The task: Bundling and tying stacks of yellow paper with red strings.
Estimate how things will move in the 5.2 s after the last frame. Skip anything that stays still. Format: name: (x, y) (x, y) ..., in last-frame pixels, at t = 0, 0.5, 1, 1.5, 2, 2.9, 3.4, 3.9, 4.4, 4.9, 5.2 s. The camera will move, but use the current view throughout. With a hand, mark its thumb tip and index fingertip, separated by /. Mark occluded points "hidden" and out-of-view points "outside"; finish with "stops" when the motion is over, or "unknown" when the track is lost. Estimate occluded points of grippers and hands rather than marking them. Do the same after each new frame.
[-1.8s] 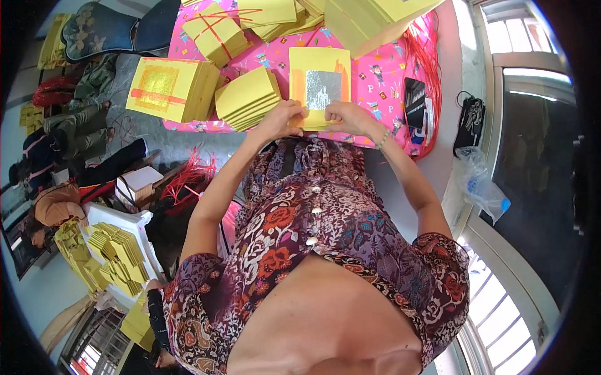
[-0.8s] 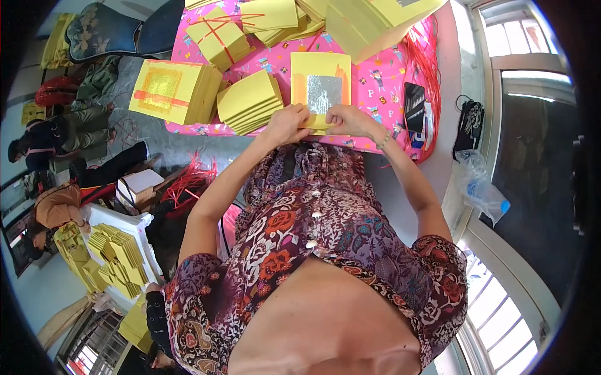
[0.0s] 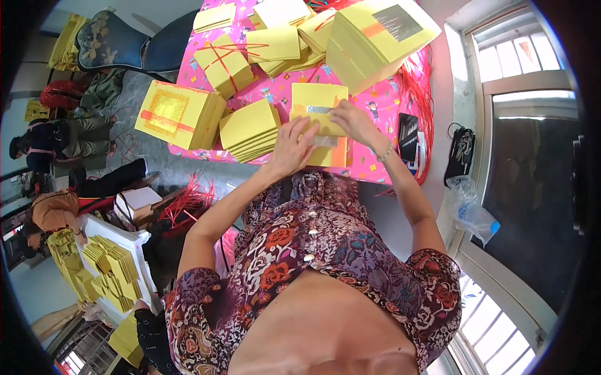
yellow paper sheet with silver foil square: (319, 110) (320, 104) (321, 103) (321, 104) (323, 103) (322, 103) (322, 101) (322, 95) (272, 91) (250, 115) (257, 126)
stack of folded yellow papers: (250, 129) (250, 129) (250, 129) (250, 129) (250, 129) (250, 129) (250, 129) (250, 129) (250, 129) (250, 129) (254, 142)
left hand: (313, 146)/(317, 124) (324, 142)/(328, 113) (326, 143)/(328, 114) (329, 145)/(328, 114) (328, 146)/(328, 115) (323, 144)/(318, 112) (316, 125)/(317, 108) (311, 96)/(293, 85) (257, 102)/(248, 92) (239, 127)/(229, 120) (247, 140)/(228, 135)
right hand: (333, 120)/(332, 117) (329, 91)/(328, 85) (329, 92)/(327, 86) (329, 92)/(323, 86) (334, 124)/(338, 120) (334, 128)/(335, 116) (334, 126)/(331, 113) (339, 115)/(337, 105) (297, 112)/(288, 101) (271, 132)/(264, 125) (277, 144)/(269, 135)

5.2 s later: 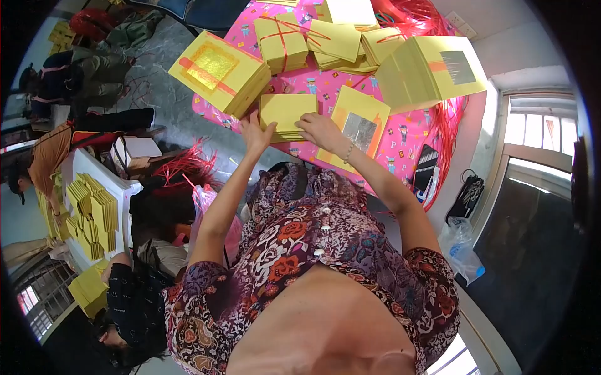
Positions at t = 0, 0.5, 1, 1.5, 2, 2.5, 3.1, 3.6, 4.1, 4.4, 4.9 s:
stack of folded yellow papers: (288, 126) (290, 119) (291, 118) (299, 102) (372, 121) (368, 127) (369, 127) (368, 127) (368, 127) (368, 128) (369, 122)
left hand: (273, 122)/(256, 111) (278, 123)/(276, 127) (280, 122)/(277, 126) (288, 114)/(268, 96) (343, 137)/(359, 91) (346, 146)/(345, 92) (333, 140)/(331, 124) (333, 139)/(330, 124) (336, 138)/(336, 108) (335, 138)/(339, 109) (346, 140)/(344, 84)
right hand: (303, 135)/(299, 124) (304, 143)/(301, 127) (303, 142)/(303, 124) (312, 124)/(324, 99) (357, 145)/(375, 109) (356, 147)/(380, 120) (355, 149)/(378, 121) (355, 149)/(379, 121) (355, 149)/(377, 121) (355, 149)/(378, 122) (358, 142)/(379, 116)

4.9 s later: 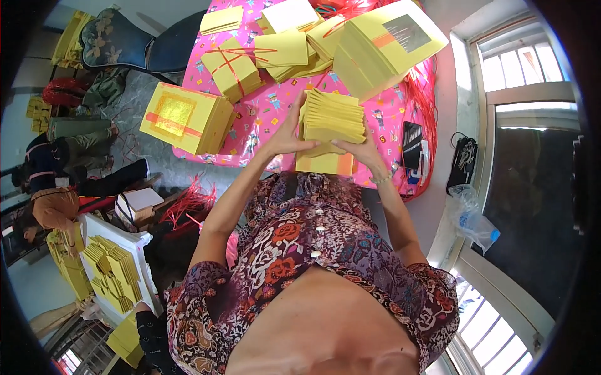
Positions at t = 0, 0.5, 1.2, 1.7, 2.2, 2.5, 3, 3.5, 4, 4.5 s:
stack of folded yellow papers: (334, 120) (331, 127) (338, 126) (334, 124) (334, 119) (329, 120) (313, 144) stops
stack of folded yellow papers: (281, 53) (281, 53) (281, 53) (281, 53) (281, 53) (281, 53) (280, 53) (284, 50) (285, 42) (326, 104)
left hand: (320, 143)/(303, 90) (322, 113)/(308, 116) (322, 118)/(309, 102) (315, 121)/(302, 101) (315, 127)/(303, 105) (312, 114)/(296, 96) (280, 65)/(273, 80) (280, 61)/(273, 69) (283, 54)/(277, 54) (295, 101)/(305, 93)
right hand: (335, 141)/(348, 109) (338, 123)/(338, 117) (342, 130)/(349, 116) (338, 126)/(347, 113) (320, 134)/(327, 111) (321, 134)/(328, 111) (322, 138)/(327, 114) (319, 140)/(326, 116) (317, 139)/(324, 116) (326, 129)/(326, 122)

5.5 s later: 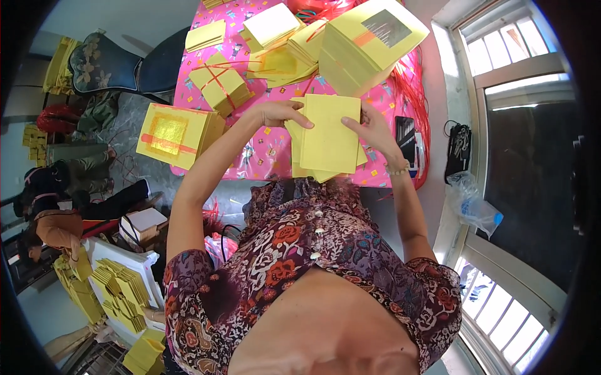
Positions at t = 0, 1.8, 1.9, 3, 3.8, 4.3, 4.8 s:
stack of folded yellow papers: (299, 161) (299, 161) (299, 161) (299, 161) (323, 159) (325, 160) hidden
left hand: (311, 127)/(315, 110) (312, 120)/(315, 115) (313, 120)/(316, 114) (299, 85)/(312, 110) (316, 121)/(302, 104) (299, 116)/(300, 104) (300, 110)/(302, 102)
right hand: (347, 115)/(346, 107) (338, 132)/(338, 107) (338, 136)/(335, 109) (340, 125)/(335, 116) (351, 120)/(347, 111) (352, 134)/(340, 126) (356, 113)/(339, 108)

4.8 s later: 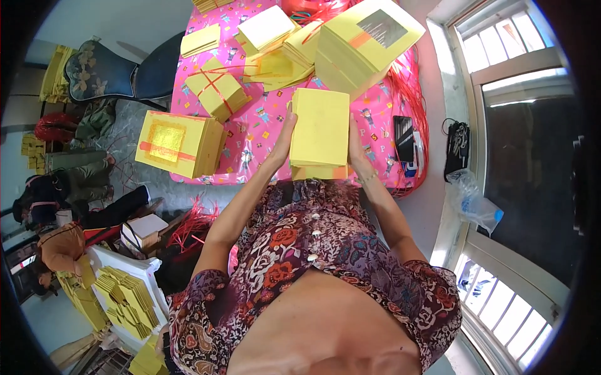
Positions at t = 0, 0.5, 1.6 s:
right hand: (350, 114)/(333, 110) (356, 115)/(335, 110) (339, 133)/(335, 125)

